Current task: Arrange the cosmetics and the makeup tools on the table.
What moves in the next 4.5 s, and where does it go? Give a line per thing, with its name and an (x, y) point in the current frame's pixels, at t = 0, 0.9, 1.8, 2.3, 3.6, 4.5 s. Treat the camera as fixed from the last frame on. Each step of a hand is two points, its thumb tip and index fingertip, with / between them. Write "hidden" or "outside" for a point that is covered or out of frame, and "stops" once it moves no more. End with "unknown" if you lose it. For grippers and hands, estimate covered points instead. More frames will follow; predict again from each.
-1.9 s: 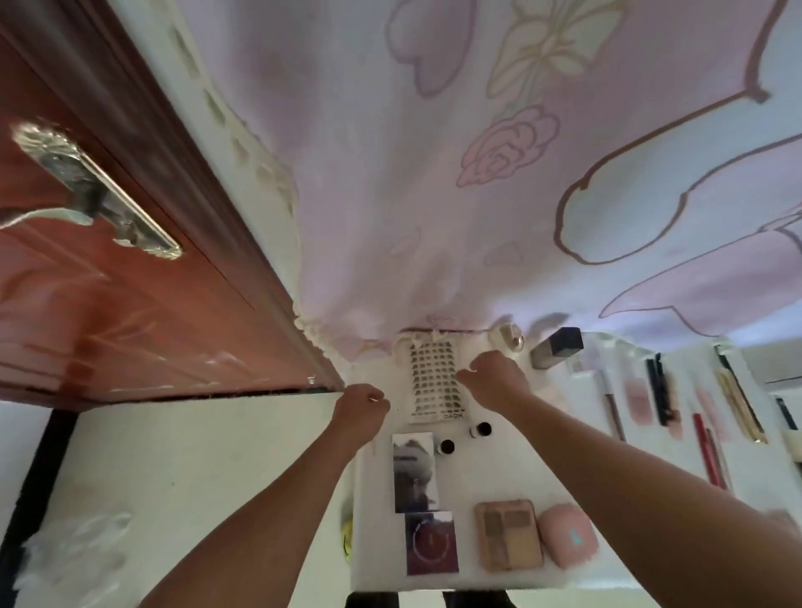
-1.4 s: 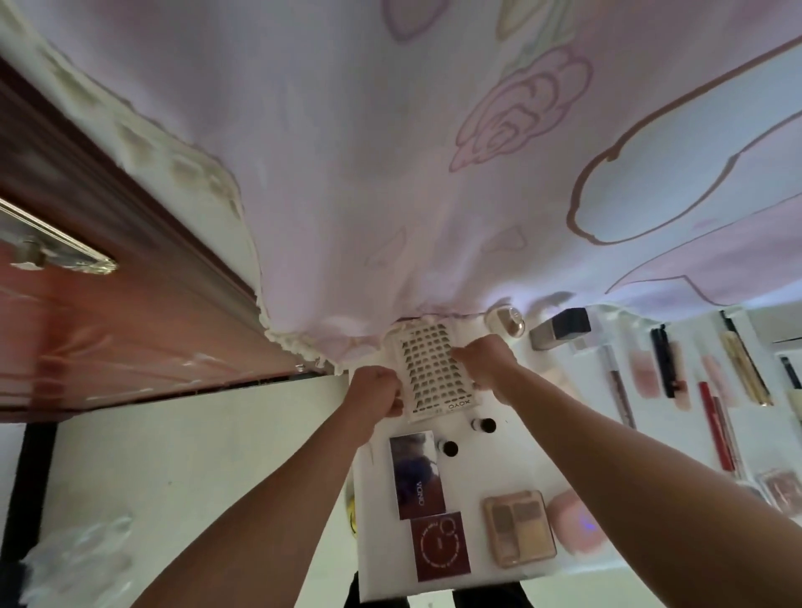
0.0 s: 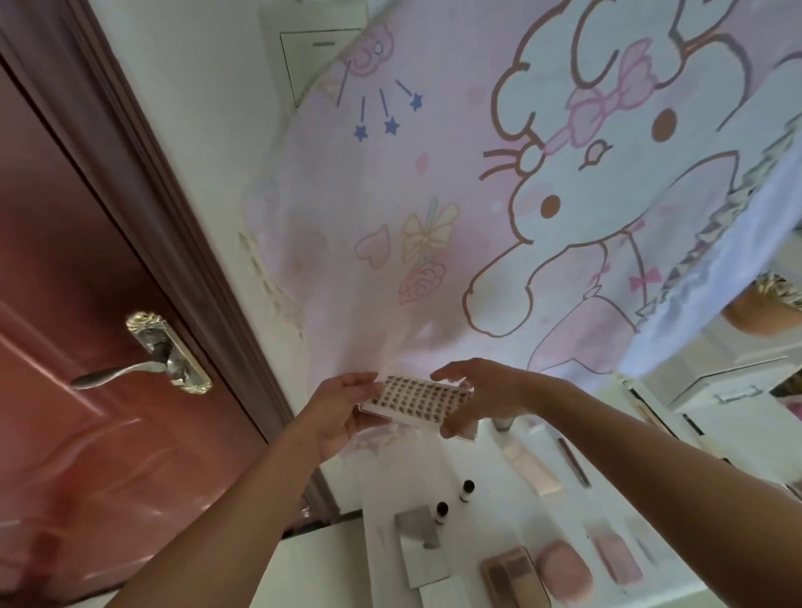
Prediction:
clear false eyelash case: (417, 400) (462, 394) (442, 411) (422, 411) (415, 457) (413, 463)
left hand: (385, 392)/(387, 383) (437, 390)/(424, 375) (418, 401)/(399, 373) (411, 411)/(389, 381) (370, 468)/(378, 455) (378, 482)/(378, 479)
right hand: (442, 431)/(429, 373) (500, 398)/(465, 393) (454, 396)/(449, 401) (444, 409)/(459, 411) (436, 374)/(432, 381) (415, 397)/(434, 397)

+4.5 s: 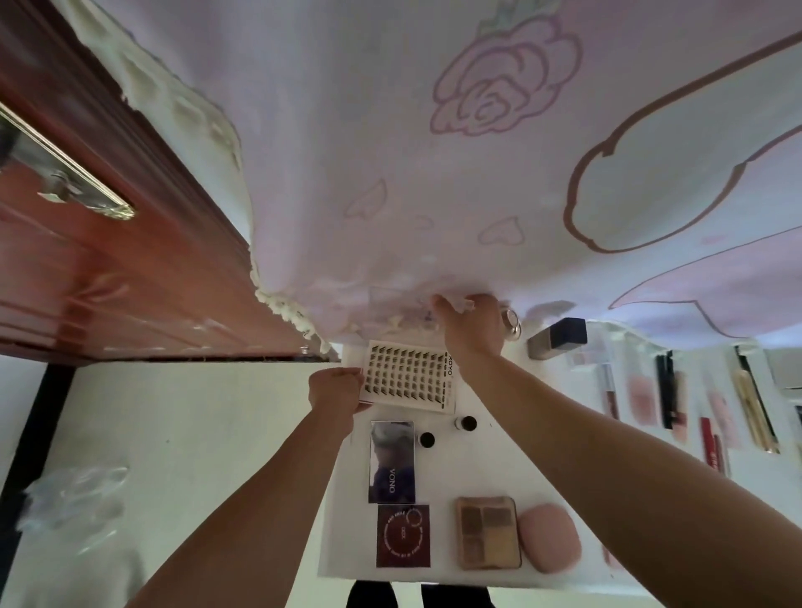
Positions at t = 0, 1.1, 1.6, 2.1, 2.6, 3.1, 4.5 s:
small bottle with black cap: (465, 424) (465, 424) (475, 418) (489, 361) (449, 322) (455, 317) (467, 366)
left hand: (363, 377)/(364, 373) (363, 403)/(365, 391) (375, 403)/(382, 394) (451, 346)/(456, 357) (413, 312)/(425, 332) (417, 311)/(430, 312) (431, 393)/(430, 371)
right hand: (435, 294)/(462, 298) (483, 396)/(477, 371) (477, 417)/(474, 410) (501, 380)/(494, 356) (488, 341)/(480, 326) (474, 329)/(476, 308) (520, 350)/(507, 333)

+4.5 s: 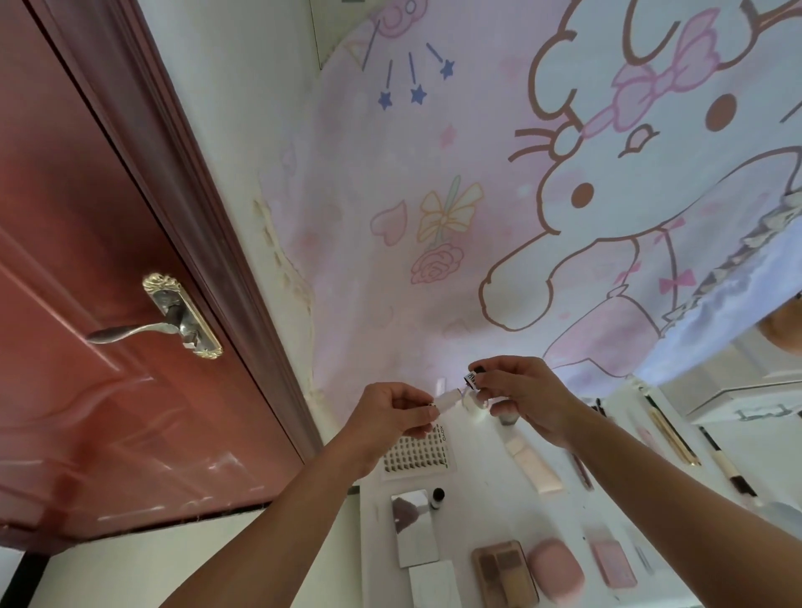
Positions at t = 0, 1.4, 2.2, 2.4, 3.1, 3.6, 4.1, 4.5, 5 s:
small bottle with black cap: (451, 397) (477, 470) (468, 478) stops
small bottle with black cap: (437, 498) (437, 498) (437, 498) (437, 498) (430, 490) (428, 441) (456, 421) (467, 421) (467, 404)
left hand: (435, 415)/(431, 404) (482, 487)/(475, 489) (479, 495)/(468, 497) (477, 504)/(465, 508) (442, 486)/(434, 494) (433, 452)/(432, 452) (464, 426)/(457, 431) (473, 429)/(462, 430) (456, 409)/(464, 411)
right hand: (475, 379)/(468, 374) (473, 455)/(471, 447) (458, 459)/(461, 458) (463, 452)/(466, 448) (490, 457)/(494, 458) (482, 421)/(484, 429) (478, 407)/(480, 417) (486, 406)/(485, 416) (487, 397)/(482, 404)

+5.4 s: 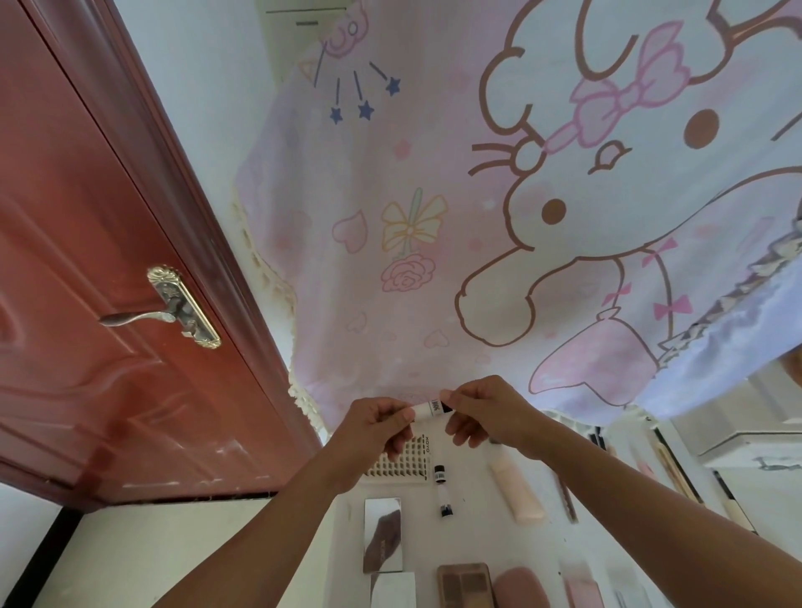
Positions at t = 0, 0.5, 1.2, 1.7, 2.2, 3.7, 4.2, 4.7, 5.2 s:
small bottle with black cap: (426, 410) (423, 424) (425, 455) (419, 455) (422, 460) (427, 503) (431, 510) stops
rectangular mirrored powder compact: (383, 534) (383, 534) (383, 534) (383, 534) (383, 534) (383, 534) (383, 534) (383, 534) (386, 517)
left hand: (411, 414)/(420, 418) (410, 427)/(419, 430) (414, 456)/(417, 453) (410, 456)/(414, 452) (410, 461)/(414, 456) (427, 532)/(423, 534) (434, 532)/(425, 538) (423, 525)/(410, 525) (400, 548)/(377, 526)
right hand: (442, 395)/(439, 411) (440, 414)/(439, 422) (439, 439)/(442, 451) (435, 444)/(438, 447) (438, 456)/(439, 448) (432, 486)/(429, 479) (430, 483)/(432, 487) (433, 473)/(434, 475) (439, 475)/(447, 472)

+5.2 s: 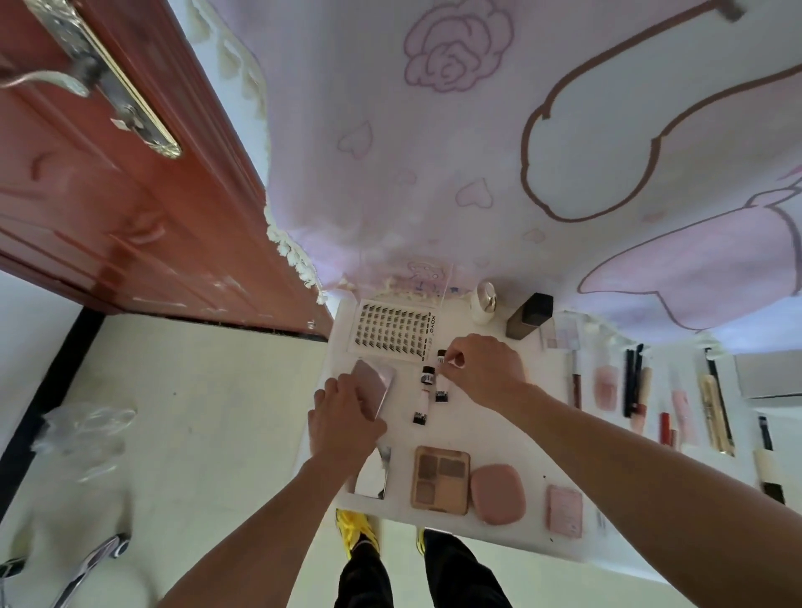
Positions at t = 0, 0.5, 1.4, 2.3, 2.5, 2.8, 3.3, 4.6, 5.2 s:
rectangular mirrored powder compact: (370, 387) (422, 283) (504, 217) (525, 134) (509, 126) (500, 135) (517, 164) (396, 325) (369, 385)
left hand: (379, 421)/(358, 396) (399, 328)/(404, 271) (486, 149)/(487, 141) (442, 113)/(463, 67) (448, 118)/(468, 69) (441, 140)/(461, 84) (440, 162)/(474, 70) (333, 328)/(349, 310) (333, 399)/(335, 390)
right hand: (439, 360)/(448, 358) (468, 278)/(460, 274) (579, 137)/(550, 129) (658, 63)/(562, 115) (558, 137)/(540, 113) (553, 140)/(537, 125) (587, 109)/(544, 127) (443, 245)/(440, 262) (383, 336)/(380, 342)

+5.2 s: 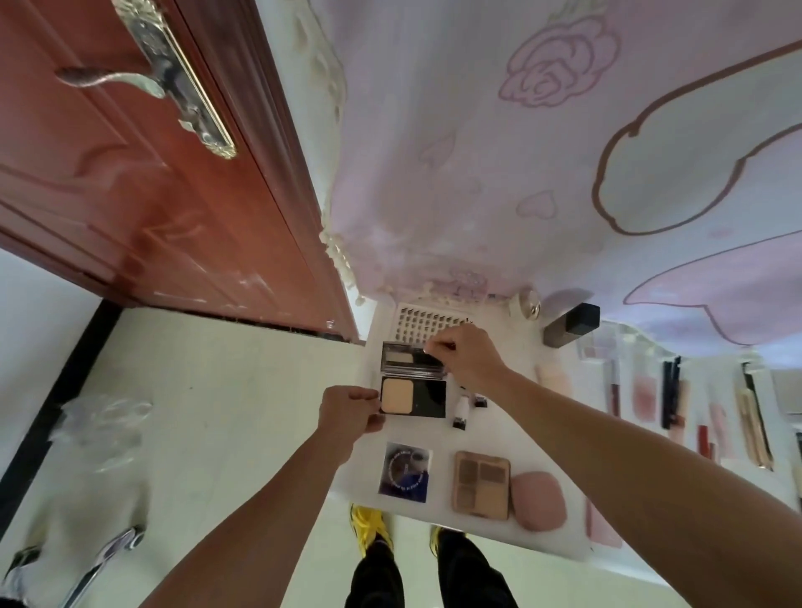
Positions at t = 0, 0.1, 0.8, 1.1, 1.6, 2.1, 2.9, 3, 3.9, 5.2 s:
square mirrored compact: (406, 473) (406, 473) (406, 473) (406, 473) (406, 473) (408, 457) (515, 253) (545, 231) (549, 179) (555, 179)
left hand: (377, 406)/(379, 398) (374, 403)/(376, 397) (372, 396)/(380, 387) (370, 394)/(373, 384) (353, 428)/(356, 423) (352, 433)/(358, 427) (486, 239)/(483, 230) (499, 198)/(498, 207) (520, 172)/(526, 127) (490, 171)/(498, 150)
right hand: (429, 346)/(424, 351) (425, 348)/(422, 353) (426, 335)/(422, 337) (426, 330)/(427, 334) (406, 457)/(413, 412) (411, 494)/(426, 436) (558, 252)/(543, 266) (578, 229)/(568, 248) (635, 181)/(571, 195) (594, 201)/(598, 201)

